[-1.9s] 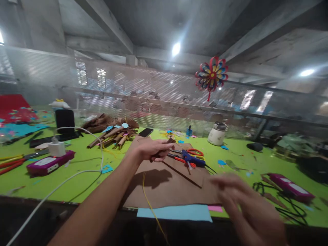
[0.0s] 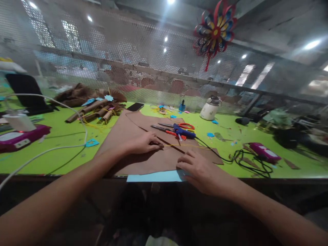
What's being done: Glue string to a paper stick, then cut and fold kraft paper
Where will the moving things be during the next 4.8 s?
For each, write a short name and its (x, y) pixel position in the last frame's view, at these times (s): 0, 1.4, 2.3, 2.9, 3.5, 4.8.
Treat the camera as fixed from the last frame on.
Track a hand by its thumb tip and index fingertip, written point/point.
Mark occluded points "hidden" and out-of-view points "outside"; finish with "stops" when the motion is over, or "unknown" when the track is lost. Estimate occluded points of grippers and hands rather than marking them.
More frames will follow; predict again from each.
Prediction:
large kraft paper sheet: (146, 152) (150, 136) (153, 135) (155, 133) (149, 136) (146, 152)
light blue paper sheet: (156, 176) (151, 153) (156, 159) (156, 162) (156, 164) (168, 179)
left hand: (161, 148)/(164, 149) (154, 144)/(165, 139) (154, 138)/(163, 136) (153, 138)/(160, 136) (155, 150)/(160, 151) (146, 149)/(147, 149)
right hand: (186, 175)/(179, 172) (185, 150)/(182, 153) (181, 163)/(178, 162) (182, 175)/(173, 175) (188, 172)/(181, 168) (180, 149)/(175, 150)

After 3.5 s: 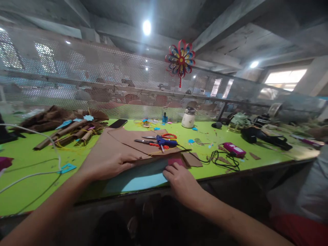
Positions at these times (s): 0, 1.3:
large kraft paper sheet: (132, 152) (131, 169)
light blue paper sheet: (141, 179) (155, 193)
left hand: (137, 165)/(144, 165) (130, 166)/(131, 166)
right hand: (172, 181)/(166, 179) (164, 160)/(160, 162)

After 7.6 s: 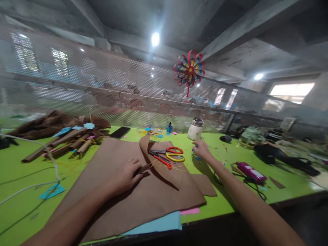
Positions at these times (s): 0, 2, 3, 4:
brown paper stick with yellow string: (145, 168) hidden (138, 160) (99, 153)
blue glue gun: (197, 150) (203, 155) stops
red handled scissors: (161, 159) hidden (188, 163) (188, 163)

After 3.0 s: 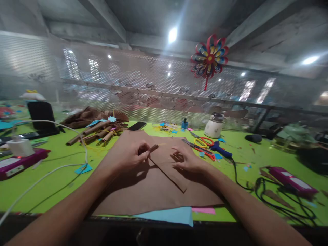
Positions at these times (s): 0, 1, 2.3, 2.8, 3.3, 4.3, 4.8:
brown paper stick with yellow string: (151, 150) (118, 140) (125, 148) (114, 144) hidden (120, 144) (137, 148)
smaller kraft paper piece: (170, 157) hidden (174, 145) (162, 155) (162, 155) (173, 142) (189, 143)
left hand: (152, 154)/(151, 156) (121, 136)/(122, 133) (129, 139)/(128, 141) (117, 133)/(117, 134) unknown

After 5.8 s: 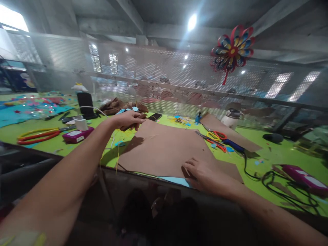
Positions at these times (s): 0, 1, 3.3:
brown paper stick with yellow string: (139, 118) (139, 132) (161, 137)
large kraft paper sheet: (167, 150) (162, 152) (201, 141)
left hand: (144, 124)/(142, 122) (144, 138)/(141, 139) (158, 137)/(160, 138)
right hand: (188, 178)/(188, 178) (173, 174)/(174, 176) (265, 87)/(260, 94)

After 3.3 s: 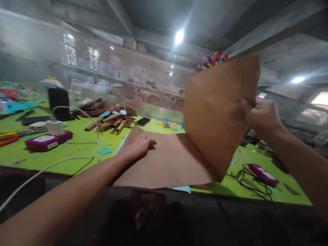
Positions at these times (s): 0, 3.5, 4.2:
brown paper stick with yellow string: (152, 143) (142, 134) (127, 134)
large kraft paper sheet: (192, 147) hidden (172, 156)
left hand: (149, 144)/(151, 144) (143, 136)/(139, 136) (157, 150)/(160, 140)

